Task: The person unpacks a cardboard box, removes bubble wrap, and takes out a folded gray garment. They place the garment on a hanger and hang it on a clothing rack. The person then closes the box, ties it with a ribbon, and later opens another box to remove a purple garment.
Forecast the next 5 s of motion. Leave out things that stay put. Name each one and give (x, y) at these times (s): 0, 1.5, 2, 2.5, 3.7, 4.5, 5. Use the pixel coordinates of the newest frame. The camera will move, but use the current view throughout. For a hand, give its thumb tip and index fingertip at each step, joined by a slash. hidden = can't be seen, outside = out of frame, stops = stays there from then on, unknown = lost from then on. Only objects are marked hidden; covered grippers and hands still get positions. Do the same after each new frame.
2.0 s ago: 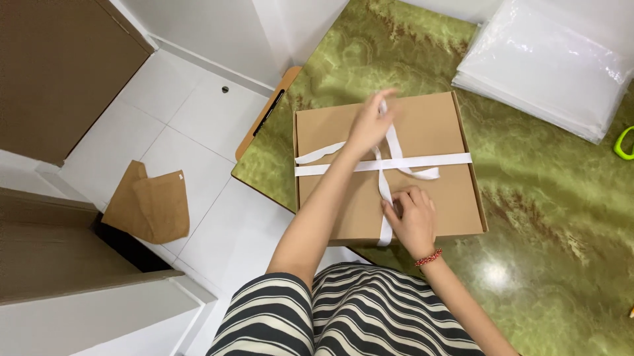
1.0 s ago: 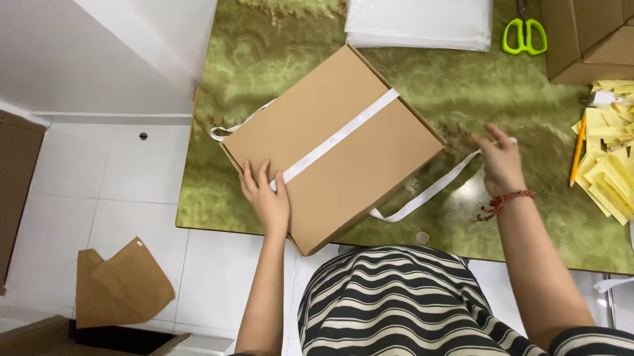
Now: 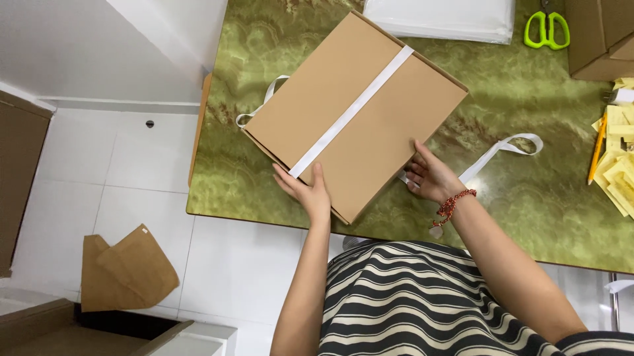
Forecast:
brown cardboard mailer box: (355, 114) (334, 83) (334, 87) (330, 84) (359, 105) (407, 127) (467, 77)
white ribbon: (352, 112) (352, 112) (352, 112) (352, 112) (340, 98) (297, 132) (309, 138)
left hand: (321, 166)/(276, 163) (322, 172)/(326, 187) (314, 174)/(320, 186) (313, 169)/(315, 180) (326, 129)/(325, 128) (270, 78)/(257, 74) (227, 131)/(213, 120)
right hand: (417, 137)/(411, 158) (356, 165)/(364, 171) (373, 143)/(385, 152) (361, 138)/(382, 143) (402, 118)/(407, 128) (501, 119)/(474, 124) (531, 110)/(524, 117)

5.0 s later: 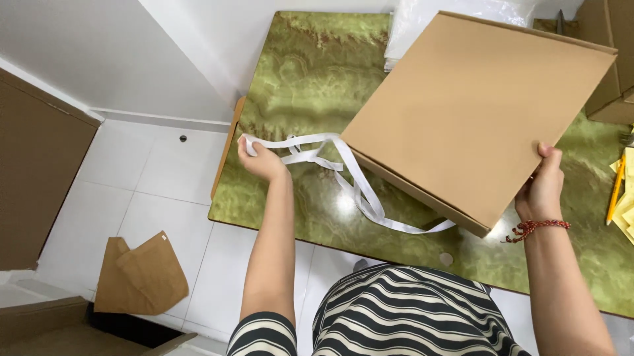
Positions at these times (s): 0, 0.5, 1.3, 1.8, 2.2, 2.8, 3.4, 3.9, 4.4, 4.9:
brown cardboard mailer box: (480, 114) (478, 117) (449, 139) stops
white ribbon: (327, 158) (323, 166) (332, 189) (340, 211) (327, 272) (345, 353) (393, 329) (422, 312) (441, 315) (454, 329)
left hand: (253, 147)/(242, 137) (284, 166)/(270, 156) (339, 223)/(333, 211) (351, 235)/(343, 238) (308, 296)/(302, 299) (359, 335)/(355, 301) (451, 351)/(432, 296) (456, 344)/(462, 303) (459, 344)/(467, 316) (412, 320)/(445, 285)
right hand: (541, 147)/(535, 153) (511, 160)/(507, 163) (446, 207)/(455, 204) (454, 250)/(453, 241) (442, 271)/(439, 261) (422, 305)/(407, 297) (447, 350)/(388, 331) outside/(411, 301) (481, 348)/(441, 319) outside

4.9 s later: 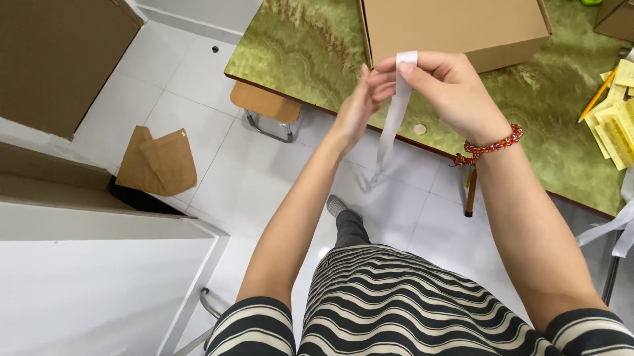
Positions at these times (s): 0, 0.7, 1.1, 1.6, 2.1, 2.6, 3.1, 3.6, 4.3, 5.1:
white ribbon: (398, 104) (391, 109) (371, 123) (402, 116) (413, 138) (364, 132) (390, 130) (524, 117) outside outside
left hand: (363, 66)/(401, 70) (392, 56)/(411, 39) (337, 72)/(347, 61) (377, 116)/(415, 123) (419, 146)/(432, 160) (361, 64)/(385, 65) (380, 73)/(398, 59) (566, 97)/(589, 98) outside outside
right hand: (400, 66)/(381, 69) (420, 122)/(383, 144) (412, 162)/(400, 168) (399, 91)/(387, 67) (442, 89)/(427, 95) (382, 158)/(351, 174) (402, 183)/(398, 186) (494, 154)/(486, 162) outside outside

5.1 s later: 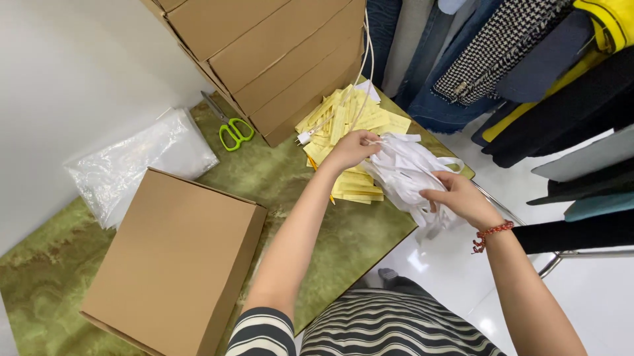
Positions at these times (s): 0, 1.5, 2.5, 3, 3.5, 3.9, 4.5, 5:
brown cardboard mailer box: (173, 267) (186, 254) outside outside outside outside outside outside
left hand: (382, 149)/(379, 140) outside outside outside outside outside outside outside
right hand: (423, 196)/(420, 181) (252, 198)/(253, 188) (241, 297)/(239, 289) (214, 315)/(236, 297) (196, 318)/(181, 295) (80, 311)/(56, 282) (87, 288)/(80, 253) (117, 312)/(111, 273)

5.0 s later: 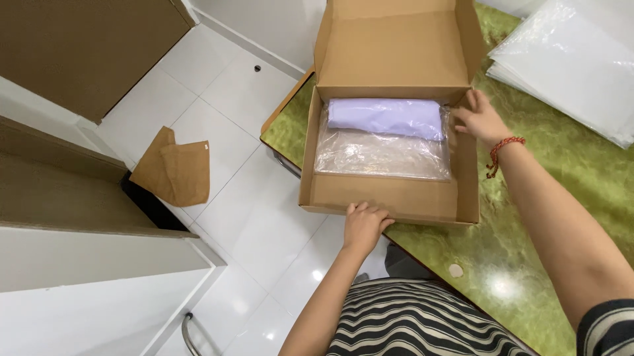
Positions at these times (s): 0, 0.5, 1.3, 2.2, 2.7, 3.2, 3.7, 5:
clear plastic zip bag: (383, 146) (384, 149) (396, 125) (402, 111) (409, 209) (404, 212) (431, 228) (424, 232)
left hand: (392, 221)/(387, 220) (342, 180)/(342, 159) (329, 131)/(322, 127) (314, 100)/(312, 97) (325, 193)/(324, 195) (334, 261)/(332, 259) (388, 293)/(386, 302) (343, 283)/(347, 297)
right hand: (450, 113)/(478, 89) (443, 171)/(446, 158) (471, 113)/(476, 110) (488, 76)/(493, 65) (504, 199)/(501, 181) (497, 264)/(487, 266) (397, 309)/(392, 312) (518, 272)/(515, 282)

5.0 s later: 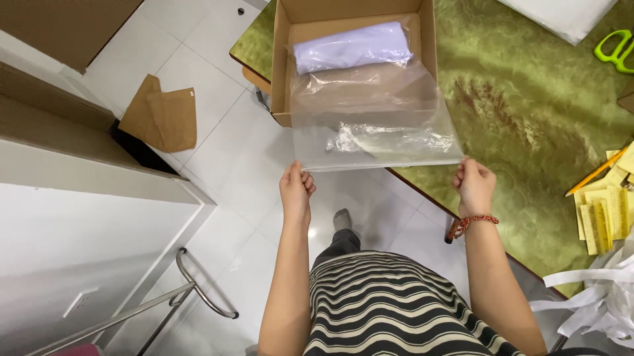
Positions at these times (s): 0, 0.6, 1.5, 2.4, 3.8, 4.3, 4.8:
clear plastic zip bag: (369, 107) (375, 110) (376, 115) (363, 116) (402, 125) (382, 82) (382, 88)
rolled purple garment: (352, 47) (352, 47) (352, 47) (352, 47) (370, 55) (360, 2) (348, 3)
left hand: (298, 162)/(302, 173) (389, 176)/(383, 165) (333, 150)/(323, 154) (300, 74)/(286, 92) (266, 67)/(262, 86) (260, 2)/(265, 24) (278, 16)/(281, 29)
right hand: (462, 158)/(458, 167) (477, 149)/(472, 163) (479, 148)/(469, 165) (348, 113)/(358, 99) (362, 56)/(374, 64) (354, 7)/outside outside

